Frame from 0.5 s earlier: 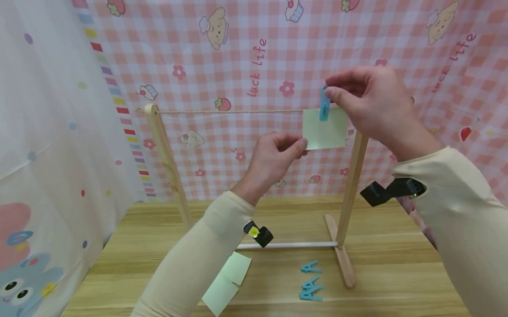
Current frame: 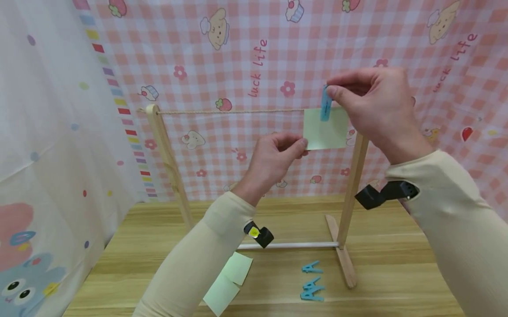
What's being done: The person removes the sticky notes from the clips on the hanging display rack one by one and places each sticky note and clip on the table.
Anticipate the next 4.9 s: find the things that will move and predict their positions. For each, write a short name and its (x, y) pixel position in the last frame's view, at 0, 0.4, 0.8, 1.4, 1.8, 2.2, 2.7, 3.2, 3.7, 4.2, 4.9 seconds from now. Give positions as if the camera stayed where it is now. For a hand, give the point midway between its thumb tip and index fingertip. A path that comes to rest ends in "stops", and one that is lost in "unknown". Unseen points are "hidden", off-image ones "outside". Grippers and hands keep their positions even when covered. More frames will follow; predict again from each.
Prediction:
pale green sticky note: (325, 129) (328, 128) (329, 130) (308, 137) (292, 145) (282, 152) (273, 161) (266, 168) (257, 178) (251, 186) (241, 198)
blue plastic clothespin: (325, 104) (332, 97) (338, 89) (342, 95) (339, 112) (338, 125) (333, 146) (332, 160) (333, 176) (333, 188) (329, 203)
left hand: (304, 143) (306, 144) (306, 146) (287, 153) (274, 160) (266, 167) (257, 174) (251, 180) (243, 190) (237, 199) (229, 211)
right hand: (323, 90) (328, 81) (337, 72) (341, 80) (340, 99) (338, 114) (335, 137) (335, 154) (337, 170) (338, 182) (334, 198)

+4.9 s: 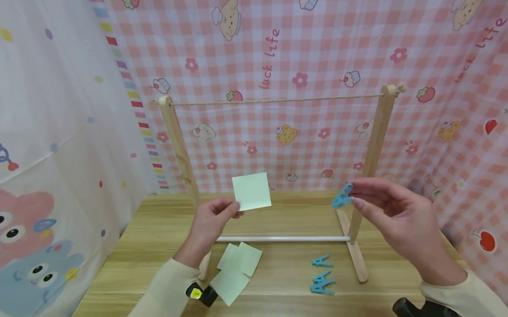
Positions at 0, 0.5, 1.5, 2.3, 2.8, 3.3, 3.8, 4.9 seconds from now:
pale green sticky note: (252, 191) (245, 199) (227, 215) (218, 230) (212, 240) (209, 248) (206, 255) (211, 264)
blue plastic clothespin: (343, 197) (340, 208) (337, 229) (331, 255) (325, 276) (323, 287) (324, 296) (334, 312)
left hand: (240, 204) (233, 210) (217, 225) (209, 239) (205, 249) (201, 257) (198, 262) (194, 264)
right hand: (348, 193) (347, 204) (344, 224) (338, 249) (331, 266) (326, 278) (324, 286) (328, 286)

